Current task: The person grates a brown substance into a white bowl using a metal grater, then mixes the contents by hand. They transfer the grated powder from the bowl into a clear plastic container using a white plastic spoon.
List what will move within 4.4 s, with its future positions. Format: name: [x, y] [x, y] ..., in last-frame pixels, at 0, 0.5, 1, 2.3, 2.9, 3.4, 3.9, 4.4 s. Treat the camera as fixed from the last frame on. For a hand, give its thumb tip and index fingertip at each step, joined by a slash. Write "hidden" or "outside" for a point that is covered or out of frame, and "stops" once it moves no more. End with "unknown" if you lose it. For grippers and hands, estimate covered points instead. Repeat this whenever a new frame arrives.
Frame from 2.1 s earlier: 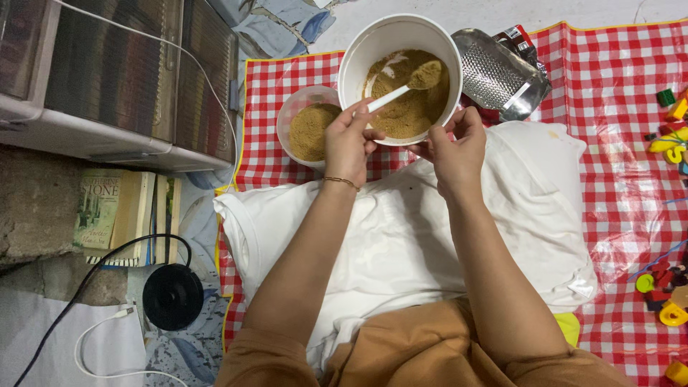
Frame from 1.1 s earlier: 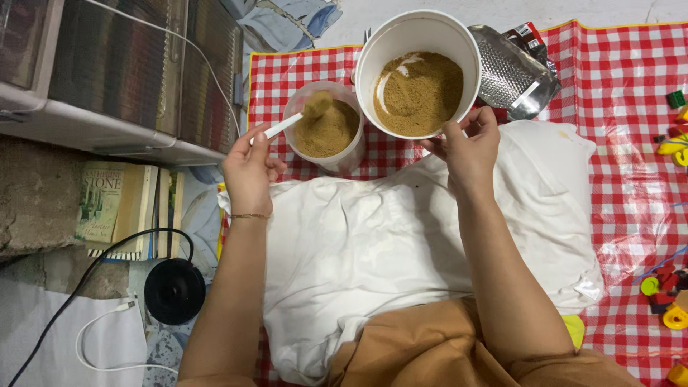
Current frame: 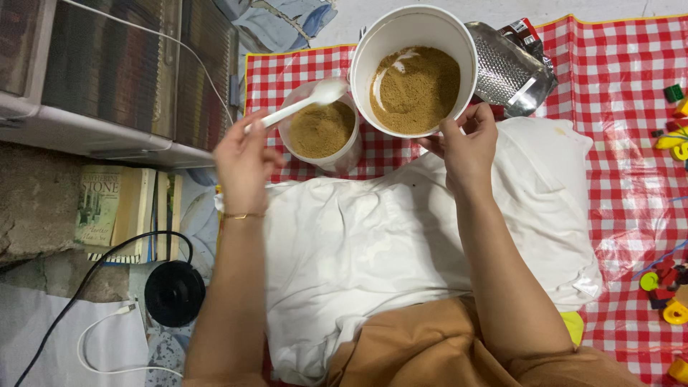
white plastic spoon: [297, 108] [370, 67] [400, 91] [342, 105] [279, 128] [299, 106] [371, 96] [393, 122]
left hand: [261, 123]/[269, 114] [352, 78]/[355, 68] [379, 95]/[384, 89] [306, 121]/[313, 113] [257, 142]/[262, 131] [272, 122]/[277, 110] [356, 102]/[361, 95] [376, 121]/[381, 119]

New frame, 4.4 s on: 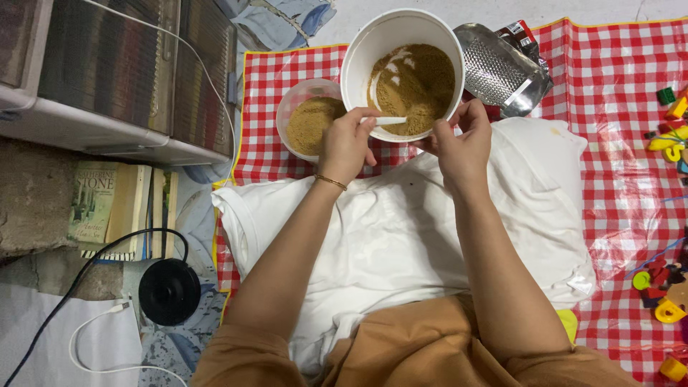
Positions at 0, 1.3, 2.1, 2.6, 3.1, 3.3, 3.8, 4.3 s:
white plastic spoon: [391, 120] [307, 98] [283, 133] [298, 105] [376, 60] [409, 67] [357, 88] [402, 112]
left hand: [374, 120]/[379, 118] [272, 113]/[280, 106] [259, 141]/[263, 131] [269, 119]/[274, 108] [370, 63]/[370, 53] [392, 74]/[400, 62] [346, 86]/[345, 80] [381, 112]/[387, 108]

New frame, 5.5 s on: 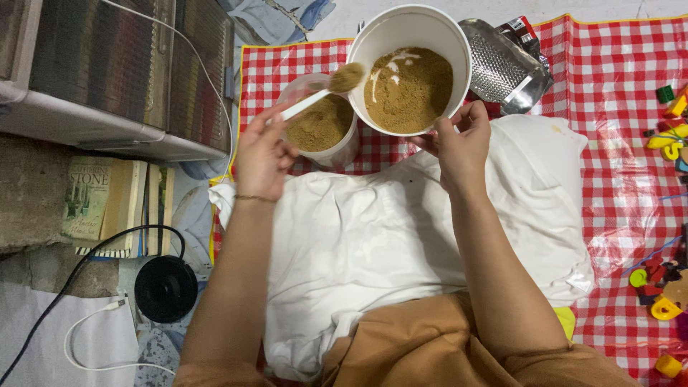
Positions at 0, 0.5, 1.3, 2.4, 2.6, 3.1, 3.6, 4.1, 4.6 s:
white plastic spoon: [314, 99] [274, 123] [273, 113] [358, 70] [361, 100] [414, 106] [396, 79] [321, 96] [264, 123]
left hand: [277, 116]/[285, 108] [257, 138]/[259, 127] [239, 122]/[247, 114] [344, 87]/[352, 77] [357, 105]/[360, 97] [394, 111]/[397, 105] [367, 98]/[371, 90] [286, 120]/[294, 111] [249, 141]/[250, 131]

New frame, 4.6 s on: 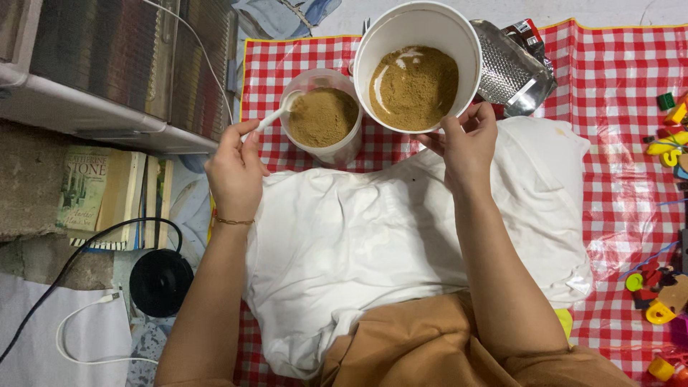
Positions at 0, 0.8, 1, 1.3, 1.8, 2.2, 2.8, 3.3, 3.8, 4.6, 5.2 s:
white plastic spoon: [271, 118] [317, 103] [323, 104] [326, 104] [322, 103] [325, 102] [332, 103] [321, 97] [323, 95] [281, 93] [392, 50]
left hand: [256, 135]/[256, 126] [304, 93]/[299, 97] [310, 82]/[308, 97] [309, 85]/[314, 94] [308, 85]/[304, 87] [308, 82]/[309, 86] [315, 87]/[323, 98] [296, 85]/[314, 92] [300, 84]/[315, 86] [269, 86]/[266, 85] [373, 76]/[384, 54]

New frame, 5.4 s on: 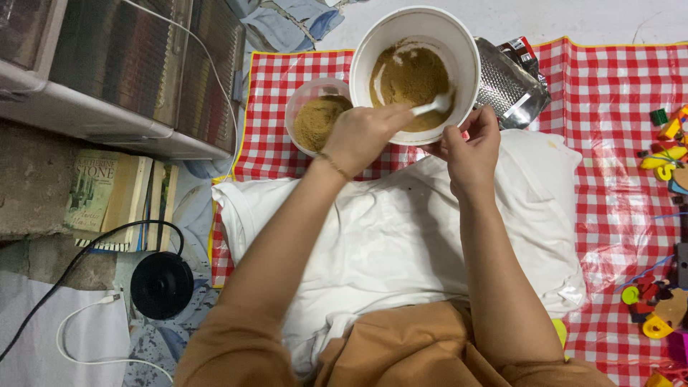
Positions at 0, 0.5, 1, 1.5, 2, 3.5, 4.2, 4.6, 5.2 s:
white plastic bowl: [415, 75] [414, 76] [424, 73] [423, 74] [427, 74] [435, 75] [417, 75] [423, 73] [429, 71]
white plastic spoon: [421, 110] [381, 60] [394, 123] [426, 106] [384, 92] [303, 133] [405, 51] [405, 113] [389, 100]
left hand: [394, 121]/[409, 112] [366, 91]/[374, 68] [382, 125]/[387, 120] [401, 115]/[405, 108] [350, 111]/[356, 102] [290, 147]/[294, 137] [385, 74]/[393, 61] [379, 115]/[392, 111] [362, 105]/[374, 99]
right hand: [447, 127]/[461, 126] [448, 126]/[461, 124] [452, 122]/[466, 121] [447, 123]/[462, 124] [450, 122]/[467, 123] [456, 121]/[473, 126] [448, 126]/[463, 123] [454, 126]/[468, 121] [459, 122]/[474, 120]

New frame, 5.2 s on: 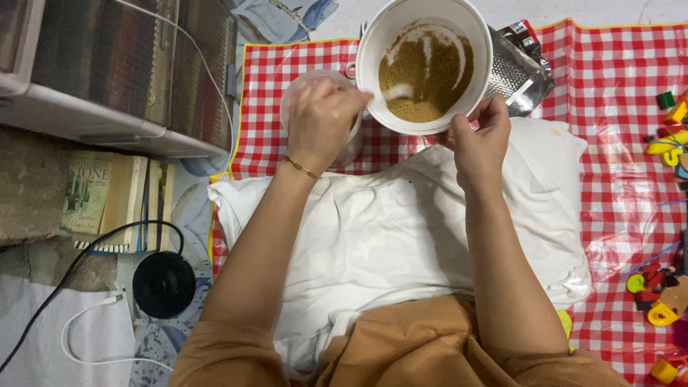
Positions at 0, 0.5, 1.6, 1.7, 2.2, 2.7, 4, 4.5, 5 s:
white plastic spoon: [385, 96] [398, 102] [373, 83] [345, 84] [281, 117] [288, 110] [403, 96] [391, 101] [393, 99]
left hand: [358, 101]/[369, 95] [386, 121]/[393, 112] [339, 102]/[343, 92] [314, 106]/[318, 95] [260, 131]/[257, 121] [269, 140]/[274, 126] [380, 102]/[389, 98] [363, 103]/[375, 99] [382, 118]/[388, 110]

